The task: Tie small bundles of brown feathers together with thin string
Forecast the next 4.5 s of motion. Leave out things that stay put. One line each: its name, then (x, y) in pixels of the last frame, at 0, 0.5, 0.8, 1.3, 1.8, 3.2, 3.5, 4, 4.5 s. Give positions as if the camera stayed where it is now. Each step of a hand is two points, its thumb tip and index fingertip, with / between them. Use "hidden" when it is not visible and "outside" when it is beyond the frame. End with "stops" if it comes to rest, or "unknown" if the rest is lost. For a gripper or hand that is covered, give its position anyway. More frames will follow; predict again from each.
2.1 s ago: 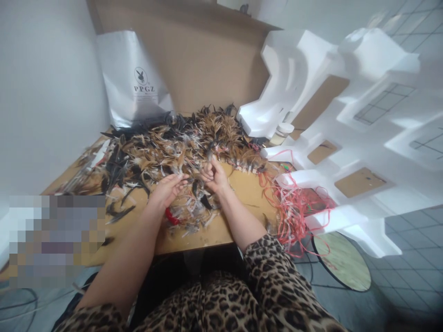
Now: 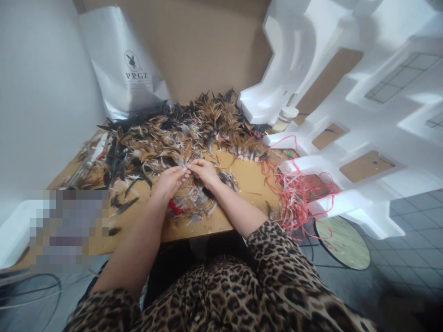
small bundle of brown feathers: (186, 158) (182, 156) (174, 155) (172, 153) (181, 157) (169, 153) (170, 154) (180, 157) (182, 157)
left hand: (188, 170)/(188, 170) (185, 168)/(185, 170) (176, 164)/(176, 165) (176, 164)/(175, 164) (182, 167)/(182, 167) (174, 163)/(173, 165) (175, 164)/(174, 166) (183, 168)/(181, 169) (184, 168)/(183, 168)
right hand: (187, 165)/(190, 166) (192, 160)/(193, 163) (195, 163)/(195, 165) (194, 167)/(193, 169) (189, 161)/(190, 160) (198, 169)/(196, 169) (195, 165)/(195, 167) (194, 156)/(194, 156) (184, 164)/(185, 163)

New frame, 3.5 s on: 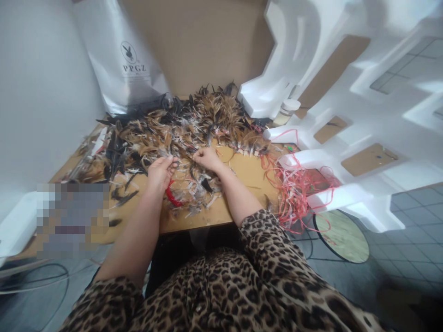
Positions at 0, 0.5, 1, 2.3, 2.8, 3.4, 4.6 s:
small bundle of brown feathers: (168, 148) (179, 150) (181, 150) (178, 150) (174, 148) (184, 152) (184, 150)
left hand: (174, 157)/(173, 159) (181, 161)/(180, 163) (183, 161)/(182, 161) (183, 161)/(181, 163) (177, 159)/(176, 160) (185, 164)/(185, 162) (186, 163)/(186, 163)
right hand: (194, 159)/(194, 161) (192, 149)/(193, 150) (183, 157)/(184, 156) (190, 168)/(198, 174) (194, 165)/(198, 170) (190, 153)/(192, 158) (187, 157)/(189, 159)

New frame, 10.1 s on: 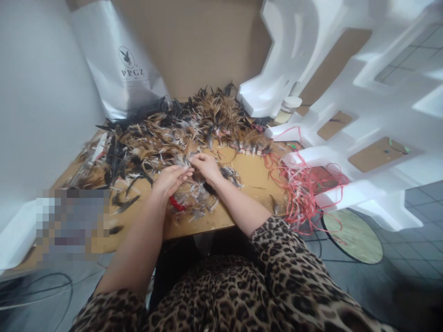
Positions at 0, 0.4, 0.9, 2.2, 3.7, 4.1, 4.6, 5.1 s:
small bundle of brown feathers: (188, 154) (188, 154) (189, 154) (186, 152) (182, 154) (182, 153) (179, 151) (182, 153)
right hand: (189, 158)/(192, 162) (189, 158)/(192, 161) (191, 156)/(193, 160) (186, 161)/(190, 164) (195, 175)/(199, 176) (193, 159)/(196, 163) (195, 153)/(199, 159) (190, 158)/(191, 162)

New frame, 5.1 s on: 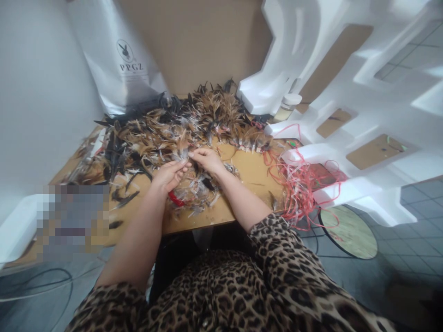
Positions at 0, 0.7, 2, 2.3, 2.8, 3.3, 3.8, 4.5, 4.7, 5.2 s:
small bundle of brown feathers: (182, 148) (177, 149) (173, 145) (175, 142) (168, 142) (179, 147) (189, 152) (179, 147) (186, 149) (188, 150)
left hand: (186, 162)/(187, 163) (182, 160)/(182, 162) (179, 157)/(178, 159) (184, 157)/(183, 158) (178, 154)/(177, 155) (183, 158)/(182, 160) (192, 166)/(190, 169) (184, 159)/(183, 163) (189, 162)/(187, 165) (190, 165)/(189, 167)
right hand: (189, 154)/(191, 158) (195, 159)/(194, 160) (191, 159)/(191, 160) (188, 160)/(190, 160) (186, 159)/(185, 160) (190, 163)/(187, 152) (195, 164)/(190, 147) (191, 153)/(193, 155) (187, 158)/(189, 158) (188, 160)/(189, 160)

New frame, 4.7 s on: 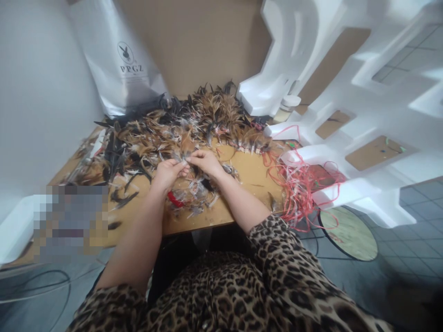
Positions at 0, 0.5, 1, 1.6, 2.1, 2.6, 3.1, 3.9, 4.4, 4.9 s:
small bundle of brown feathers: (186, 149) (187, 151) (182, 150) (183, 150) (183, 148) (185, 148) (184, 149) (177, 147) (176, 146) (183, 149)
right hand: (186, 159)/(188, 159) (187, 161)/(188, 161) (203, 167)/(208, 168) (202, 158)/(203, 159) (188, 157)/(189, 158) (187, 156)/(191, 160) (187, 158)/(190, 160) (198, 171)/(204, 171) (200, 149)/(202, 153) (190, 155)/(191, 158)

